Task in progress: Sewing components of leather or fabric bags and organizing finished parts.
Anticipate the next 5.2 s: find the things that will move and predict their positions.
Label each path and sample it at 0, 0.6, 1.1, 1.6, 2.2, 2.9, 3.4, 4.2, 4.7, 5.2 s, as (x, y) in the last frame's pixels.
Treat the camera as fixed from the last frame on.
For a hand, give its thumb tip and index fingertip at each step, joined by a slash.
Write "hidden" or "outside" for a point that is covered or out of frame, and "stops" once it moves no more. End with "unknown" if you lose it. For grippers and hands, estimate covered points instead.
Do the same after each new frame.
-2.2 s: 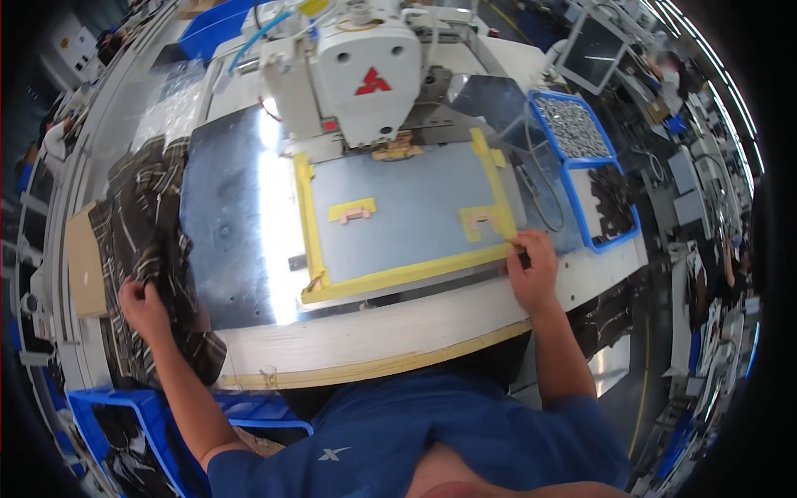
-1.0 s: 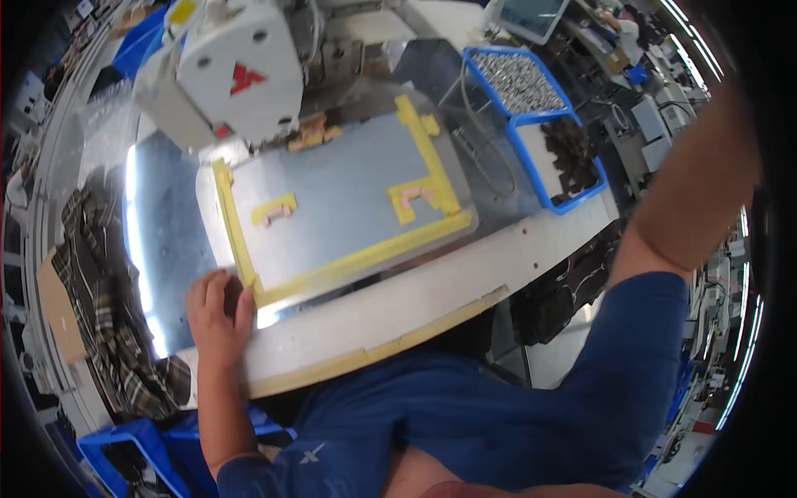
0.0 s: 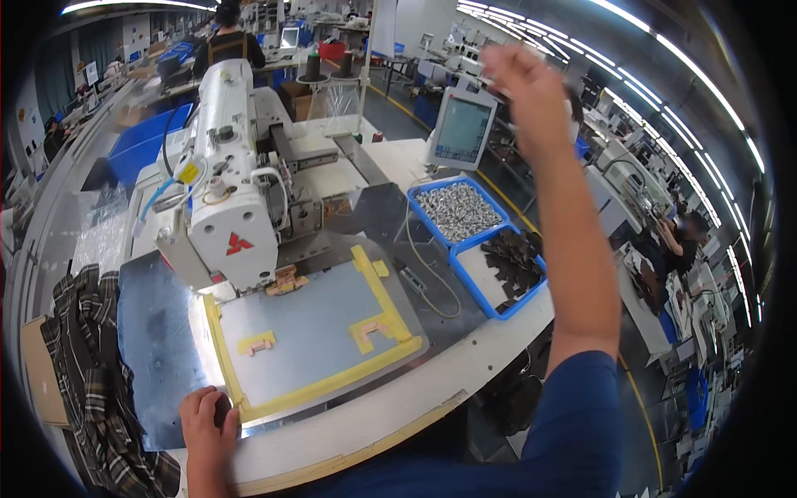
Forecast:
left hand: (232, 417)/(216, 399) (237, 402)/(222, 390) (238, 407)/(223, 391) (234, 409)/(221, 394) (192, 447)/(188, 445) outside outside unknown
right hand: (501, 67)/(495, 63) (465, 189)/(469, 179) (379, 281)/(376, 273) (580, 483)/(604, 477) (365, 400)/(344, 383) (330, 397)/(340, 399) (333, 396)/(341, 398) (332, 392)/(341, 396) (332, 391)/(345, 393) (335, 389)/(351, 391)

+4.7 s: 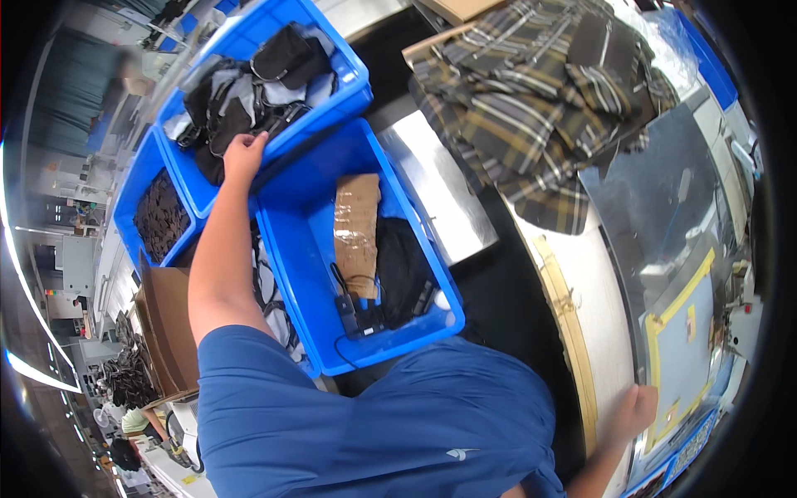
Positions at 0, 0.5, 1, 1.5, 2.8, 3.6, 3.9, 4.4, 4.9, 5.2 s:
stack of dark zippered pouches with white lining: (289, 57) (289, 57) (289, 57) (288, 58) (687, 172) (636, 268) stops
left hand: (265, 134)/(253, 141) (253, 134)/(239, 135) (291, 88)/(266, 59) (307, 89)/(295, 41) (636, 163)/(700, 130) (366, 334)/(369, 299) (364, 338)/(369, 302) (426, 318)/(409, 294) (587, 300)/(630, 258) (582, 284)/(623, 265)
right hand: (638, 387)/(633, 398) (635, 386)/(629, 399) (639, 385)/(632, 397) (640, 387)/(632, 403) (643, 382)/(636, 390) (638, 388)/(633, 391) (637, 385)/(632, 390) (638, 375)/(648, 369) (643, 325)/(657, 303) (655, 329)/(668, 312)

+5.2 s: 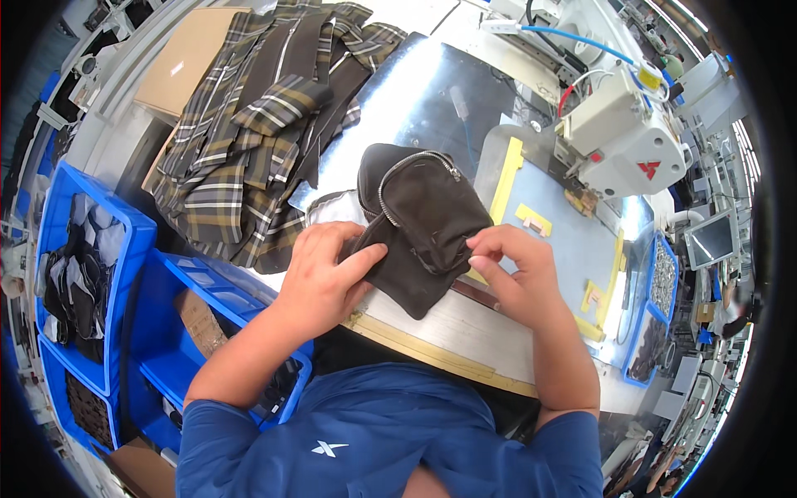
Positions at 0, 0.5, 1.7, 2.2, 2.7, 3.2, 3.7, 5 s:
stack of dark zippered pouches with white lining: (417, 224) (429, 232) (461, 239) (463, 231) (438, 223) (428, 227) (428, 223) (431, 64)
left hand: (362, 285)/(381, 247) (367, 277)/(389, 259) (432, 245)/(450, 228) (435, 237)/(438, 206) (426, 246)/(424, 191) (416, 240)/(433, 202) (413, 241)/(427, 193) (342, 257)/(312, 232)
right hand: (470, 272)/(474, 248) (488, 279)/(495, 259) (476, 300)/(496, 241) (471, 279)/(500, 240) (491, 280)/(494, 253) (475, 268)/(485, 255) (482, 284)/(488, 261) (455, 155)/(460, 151)

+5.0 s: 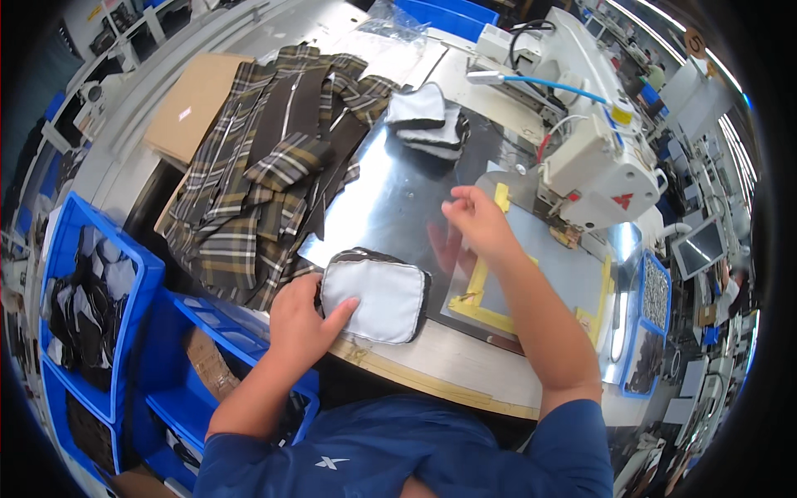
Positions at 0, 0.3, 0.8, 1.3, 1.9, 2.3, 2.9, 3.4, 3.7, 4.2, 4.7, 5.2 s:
small stack of white-lined zippered pouches: (374, 296) (377, 308) (402, 289) (454, 262) (364, 322) (411, 299) (393, 239) (385, 256) (386, 62) (416, 111) (442, 81) (419, 128)
single dark zippered pouch: hidden hidden hidden hidden hidden (88, 343) (209, 256) hidden hidden hidden hidden hidden
left hand: (347, 301)/(319, 279) (345, 289)/(331, 289) (332, 278)/(315, 264) (373, 309)/(355, 304) (272, 278)/(269, 275) (109, 316)/(103, 310) (184, 253)/(165, 237) (364, 277)/(359, 237) (342, 254)/(328, 234) (353, 256)/(344, 239) (349, 256)/(341, 241) (344, 258)/(330, 243)
right hand: (446, 203)/(451, 198) (410, 308)/(411, 275) (429, 296)/(432, 288) (473, 309)/(478, 293) (431, 334)/(426, 307) (469, 299)/(472, 270) (406, 282)/(421, 255) (396, 281)/(405, 237) (420, 67)/(415, 62) (436, 116)/(438, 128) (467, 96)/(461, 105) (447, 127)/(450, 153)

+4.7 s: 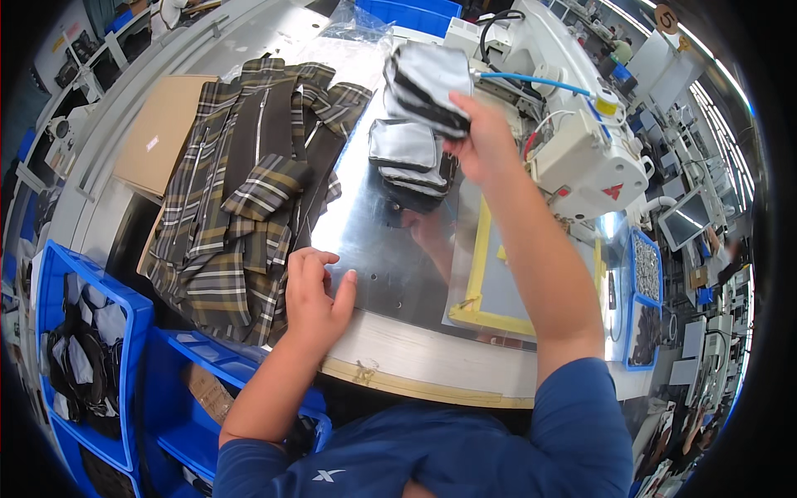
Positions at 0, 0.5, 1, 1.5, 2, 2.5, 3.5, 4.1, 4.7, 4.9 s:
small stack of white-lined zippered pouches: (427, 87) (402, 136) (413, 129) stops
bunch of dark brown zippered pouches: hidden hidden hidden hidden hidden (97, 341) (102, 332) (336, 286) (423, 308) (418, 308)
left hand: (344, 276)/(334, 262) (339, 280)/(323, 266) (111, 351)/(99, 352) (107, 381)/(99, 375) (88, 351)/(91, 347) (134, 356)/(117, 342) (103, 324)/(92, 325) (344, 333)/(330, 309) (403, 369)/(386, 306) (389, 323)/(375, 311)
right hand: (449, 98)/(444, 108) (429, 130)/(433, 156) (464, 194)/(468, 210) (470, 197)/(474, 214) (468, 200)/(473, 214) (465, 207)/(469, 219) (455, 214)/(458, 223) (399, 342)/(401, 315) (463, 345)/(469, 343) (467, 345)/(472, 341)

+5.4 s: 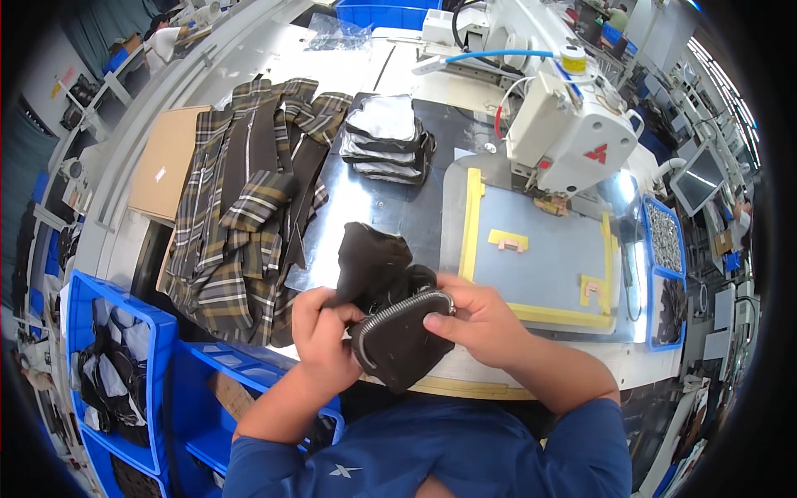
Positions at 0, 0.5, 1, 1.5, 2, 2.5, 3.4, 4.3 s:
bunch of dark brown zippered pouches: (392, 311) (393, 303) (409, 327) (386, 348) (401, 314) (426, 288) (431, 269) (435, 137)
single dark zippered pouch: hidden hidden hidden hidden (115, 420) (131, 422) (133, 275) hidden
left hand: (368, 317)/(353, 312) (368, 314)/(356, 307) (365, 326)/(358, 264) (378, 313)/(374, 305) (223, 280)/(221, 280) (149, 398)/(140, 394) (125, 297)/(123, 302) (411, 299)/(394, 284)
right hand: (432, 316)/(418, 306) (426, 340)/(418, 329) (443, 351)/(431, 340) (433, 378)/(418, 377) (459, 328)/(444, 317) (471, 289)/(461, 268) (454, 267)/(450, 247) (472, 135)/(470, 112)

